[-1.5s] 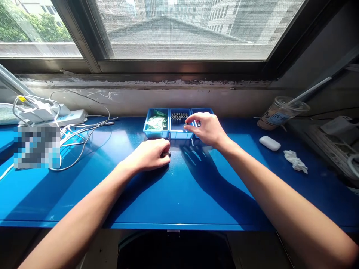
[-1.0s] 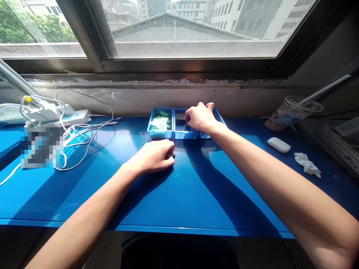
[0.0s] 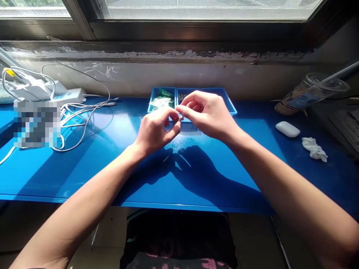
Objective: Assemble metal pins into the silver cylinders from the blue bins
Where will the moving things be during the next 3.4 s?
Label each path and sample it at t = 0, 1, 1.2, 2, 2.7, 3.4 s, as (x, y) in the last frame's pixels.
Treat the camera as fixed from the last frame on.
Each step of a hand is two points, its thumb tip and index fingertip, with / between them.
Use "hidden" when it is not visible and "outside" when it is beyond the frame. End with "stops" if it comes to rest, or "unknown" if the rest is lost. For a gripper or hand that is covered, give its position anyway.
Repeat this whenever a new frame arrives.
left hand: (178, 122)/(177, 121) (180, 121)/(177, 125) (181, 122)/(178, 126) (182, 124)/(179, 129) stops
right hand: (175, 105)/(181, 108) (194, 112)/(194, 109) (193, 113)/(193, 110) (195, 108)/(196, 109) (195, 108)/(194, 107) (197, 106)/(195, 105)

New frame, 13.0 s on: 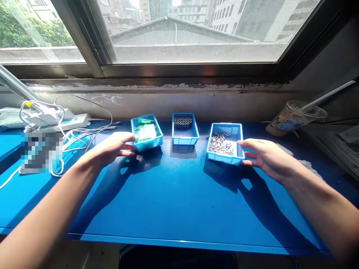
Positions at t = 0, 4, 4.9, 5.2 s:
blue plastic bin: (146, 132) (153, 138) (158, 139) (158, 144)
blue plastic bin: (225, 143) (209, 145) stops
pile of green parts bags: (146, 131) (162, 147) (174, 163) (171, 170)
bunch of metal pins: (221, 145) (193, 156) stops
left hand: (142, 139)/(139, 139) (158, 163)/(137, 138) (154, 163)/(145, 150) (150, 163)/(142, 150)

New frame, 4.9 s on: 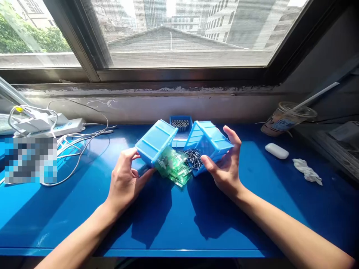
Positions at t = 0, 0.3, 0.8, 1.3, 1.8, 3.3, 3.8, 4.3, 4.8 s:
blue plastic bin: (156, 142) (157, 147) (144, 145) (113, 109) (156, 130) stops
blue plastic bin: (208, 145) (208, 145) (210, 144) (208, 143) (210, 143) hidden (235, 132) (222, 133) (221, 133)
bunch of metal pins: (194, 159) (194, 159) (195, 159) (194, 158) (195, 158) (195, 166) stops
left hand: (153, 166)/(143, 153) (149, 166)/(140, 154) (145, 162)/(123, 154) (134, 140)/(108, 125) (148, 126)/(147, 129) (185, 181)/(185, 162) (164, 164)/(166, 157) (163, 165)/(166, 157) (158, 152)/(151, 137)

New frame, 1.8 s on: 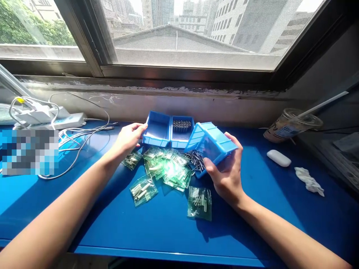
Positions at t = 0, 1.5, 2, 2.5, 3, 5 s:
blue plastic bin: (211, 146) hidden (237, 137) (223, 137) (223, 137) (211, 134)
bunch of metal pins: (195, 161) (194, 169) stops
left hand: (149, 125)/(148, 127) (184, 183)/(185, 164) (163, 165)/(166, 158) (163, 166)/(166, 158) (158, 152)/(152, 136) (162, 157)/(159, 140)

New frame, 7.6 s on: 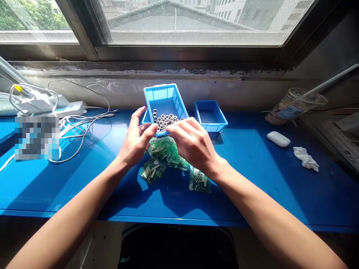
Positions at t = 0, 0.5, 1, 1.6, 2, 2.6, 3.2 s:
blue plastic bin: (166, 109) (156, 116) (166, 120) (167, 122) (169, 124) (186, 129) (188, 127)
bunch of silver cylinders: (165, 121) (159, 129) (170, 142) hidden hidden hidden hidden
left hand: (159, 124)/(146, 107) (154, 122)/(154, 121) (171, 134)/(158, 122) (177, 140)/(160, 123) (177, 144)/(161, 123) (190, 157)/(177, 129) (188, 156)/(175, 128)
right hand: (175, 133)/(165, 132) (170, 141)/(161, 136) (157, 153)/(159, 131) (158, 154)/(159, 136) (157, 159)/(161, 137) (171, 168)/(175, 143) (172, 166)/(175, 143)

